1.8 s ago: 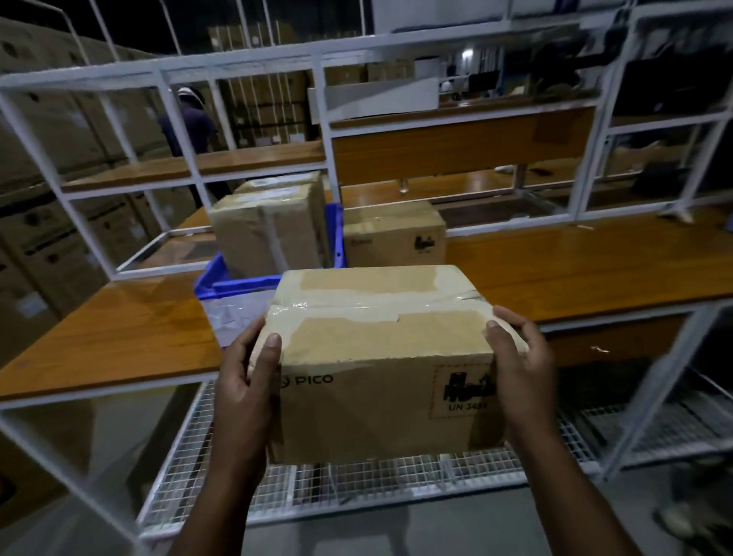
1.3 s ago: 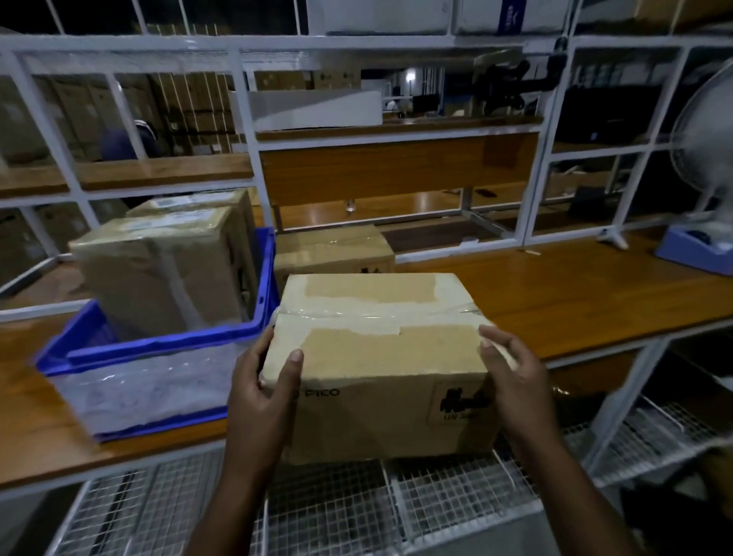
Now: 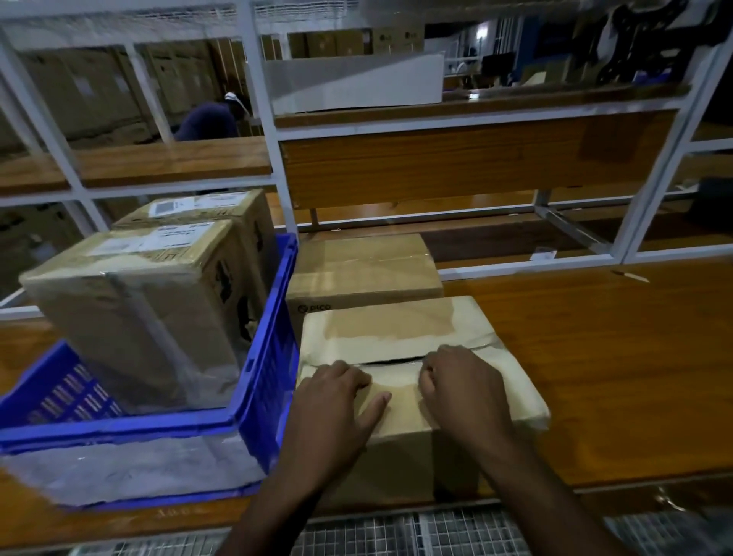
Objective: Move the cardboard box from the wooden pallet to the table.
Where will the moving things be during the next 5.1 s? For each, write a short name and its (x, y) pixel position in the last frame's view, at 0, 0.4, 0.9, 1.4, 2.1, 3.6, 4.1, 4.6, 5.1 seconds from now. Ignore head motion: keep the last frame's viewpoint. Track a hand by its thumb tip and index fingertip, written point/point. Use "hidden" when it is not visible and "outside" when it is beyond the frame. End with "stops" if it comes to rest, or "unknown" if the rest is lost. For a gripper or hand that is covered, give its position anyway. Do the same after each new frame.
PICO cardboard box with torn taped flaps: (410, 395) (410, 390) (406, 391) (404, 364) (408, 378) (403, 381) (417, 387) (409, 383) (407, 378)
left hand: (388, 388)/(374, 366) (386, 375)/(358, 337) (347, 345)/(305, 317) (323, 341)/(308, 328) (354, 337)/(326, 305) (344, 330)/(283, 298) (333, 353)/(317, 351) (375, 377)/(355, 339) (392, 355)/(385, 321)
right hand: (419, 364)/(418, 361) (393, 359)/(393, 331) (437, 330)/(461, 314) (461, 310)/(510, 277) (427, 320)/(442, 317) (451, 301)/(488, 271) (500, 322)/(517, 348) (447, 354)/(448, 346) (418, 344)/(410, 323)

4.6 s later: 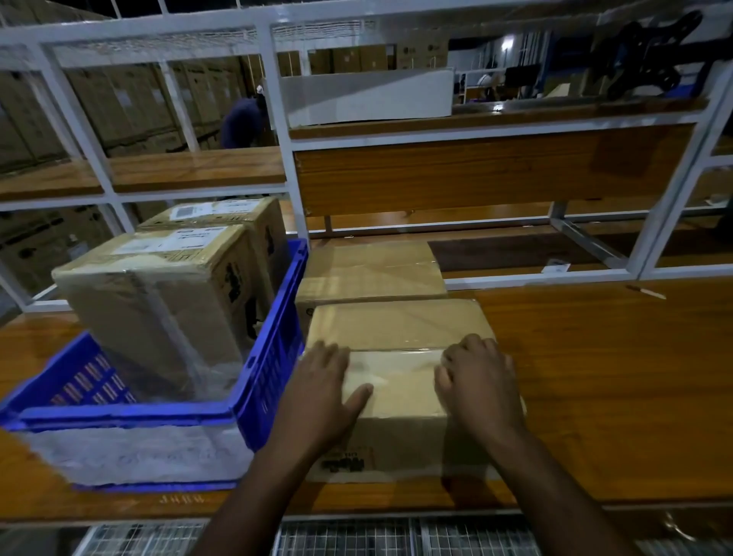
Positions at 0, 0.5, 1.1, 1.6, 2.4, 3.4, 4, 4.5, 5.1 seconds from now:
PICO cardboard box with torn taped flaps: (403, 387) (403, 383) (402, 383) (401, 386) (397, 380) (395, 377) (392, 378) (399, 378) (457, 355)
left hand: (369, 380)/(352, 343) (388, 360)/(384, 327) (370, 343)/(352, 314) (351, 339)/(304, 335) (301, 354)/(282, 352) (377, 332)/(375, 306) (331, 331)/(308, 296) (324, 336)/(289, 306) (357, 332)/(384, 329)
right hand: (441, 361)/(445, 353) (415, 350)/(408, 329) (412, 336)/(430, 316) (443, 331)/(479, 324) (508, 339)/(528, 331) (382, 321)/(377, 312) (440, 309)/(448, 300) (508, 333)/(513, 339) (350, 332)/(366, 288)

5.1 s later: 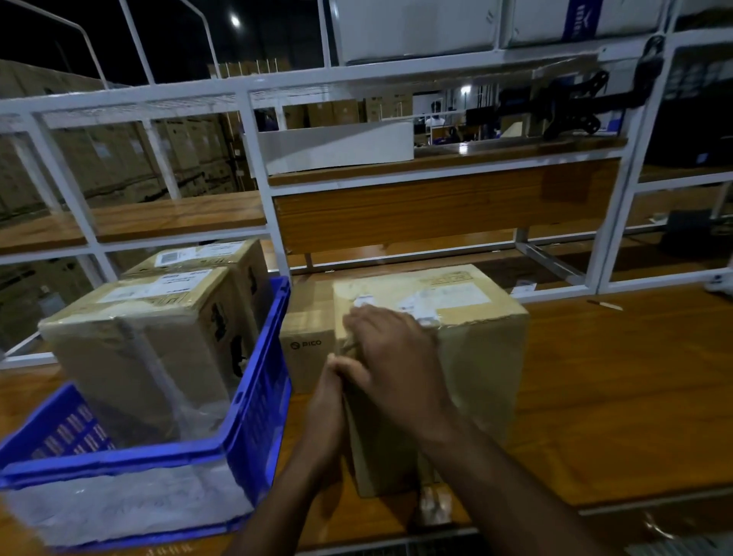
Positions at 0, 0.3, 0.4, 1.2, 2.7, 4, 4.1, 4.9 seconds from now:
PICO cardboard box with torn taped flaps: (429, 373) (425, 373) (418, 374) (410, 371) (421, 352) (397, 392) (397, 394) (471, 358)
left hand: (339, 358)/(363, 354) (370, 329)/(373, 298) (378, 332)/(381, 313) (363, 353)/(346, 318) (309, 453)/(305, 385) (365, 398)/(337, 355) (367, 397)/(334, 352) (374, 451)/(380, 434)
right hand: (331, 359)/(344, 318) (409, 311)/(415, 299) (436, 311)/(438, 302) (463, 331)/(498, 288) (546, 398)/(556, 357) (419, 373)/(419, 348) (408, 371)/(420, 350) (617, 381)/(623, 360)

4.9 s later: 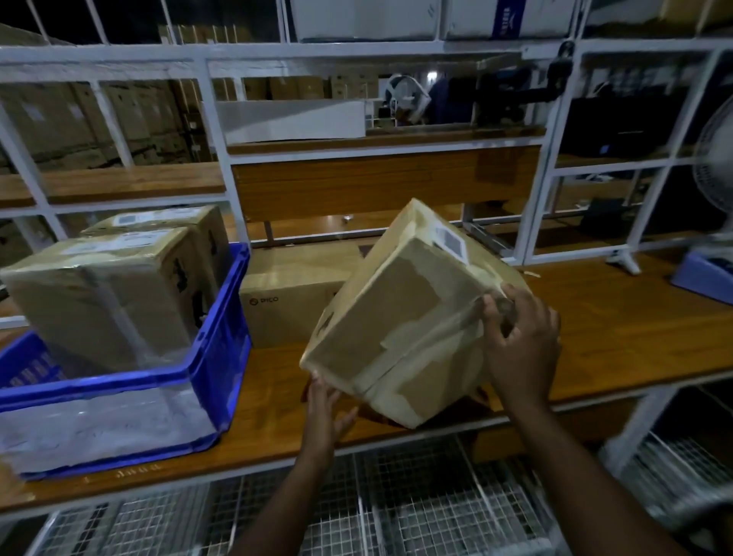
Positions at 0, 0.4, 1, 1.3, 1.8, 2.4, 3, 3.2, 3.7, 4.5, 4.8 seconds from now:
PICO cardboard box with torn taped flaps: (412, 315) (467, 328) (436, 322) (419, 307) (420, 295) (415, 288) (412, 284) (412, 284) (412, 284) hidden hidden
left hand: (318, 369)/(327, 364) (415, 330)/(386, 311) (443, 309)/(401, 270) (422, 306)/(427, 274) (416, 303)/(415, 266) (420, 299)/(411, 259) (405, 302)/(386, 268) (385, 315)/(365, 285) (255, 436)/(217, 402) outside unknown
right hand: (490, 298)/(502, 289) (564, 318)/(576, 328) (513, 289)/(524, 288) (480, 285)/(481, 282) (451, 305)/(459, 273) (441, 286)/(452, 257) (414, 286)/(416, 270) (384, 304)/(383, 287) (265, 405)/(261, 387) outside outside

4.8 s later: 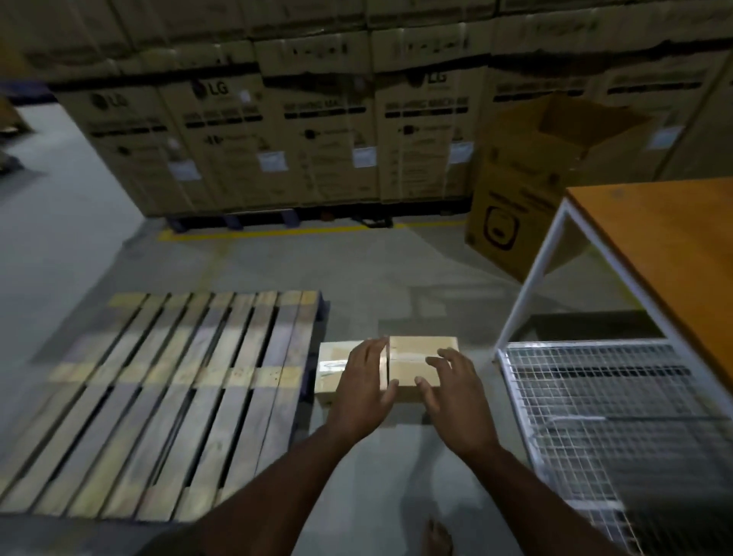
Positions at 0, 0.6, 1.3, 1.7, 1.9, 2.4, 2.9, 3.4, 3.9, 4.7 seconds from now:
PICO cardboard box with brown patch on pale flap: (347, 369) (347, 369) (347, 369) (347, 369) (347, 369) (354, 370) (351, 320) (374, 244) (402, 220) (572, 429)
left hand: (393, 382)/(384, 342) (348, 347)/(332, 320) (321, 318)/(313, 304) (334, 346)/(326, 338) (331, 360)/(326, 355) (328, 370)/(324, 374) (326, 308)/(314, 316) (334, 224)/(323, 237) (360, 201)/(346, 202) (526, 327)/(508, 303)
right hand: (422, 379)/(428, 364) (392, 326)/(398, 317) (354, 309)/(363, 307) (365, 340)/(375, 340) (368, 352)/(380, 351) (363, 355)/(383, 354) (368, 307)/(388, 303) (400, 230)/(423, 223) (441, 209)/(481, 199) (694, 550)/outside

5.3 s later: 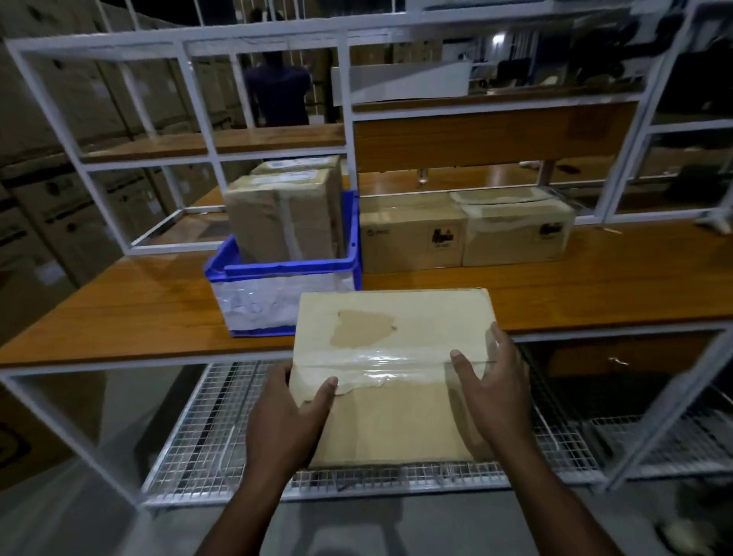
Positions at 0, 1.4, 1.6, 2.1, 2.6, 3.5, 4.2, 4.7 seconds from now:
PICO cardboard box with brown patch on pale flap: (395, 376) (450, 265) (452, 260) (459, 252) (456, 260) (451, 266) (459, 239) (459, 237)
left hand: (330, 378)/(303, 363) (421, 251)/(405, 240) (422, 247)/(413, 241) (448, 255)/(439, 256) (438, 244)/(429, 230) (425, 239)/(396, 226) (421, 225)/(391, 216) (417, 217)/(402, 203)
right hand: (454, 353)/(494, 322) (476, 237)/(485, 233) (476, 230)/(477, 232) (472, 257)/(466, 256) (449, 240)/(453, 237) (470, 234)/(482, 229) (503, 214)/(534, 198) (498, 209)/(519, 190)

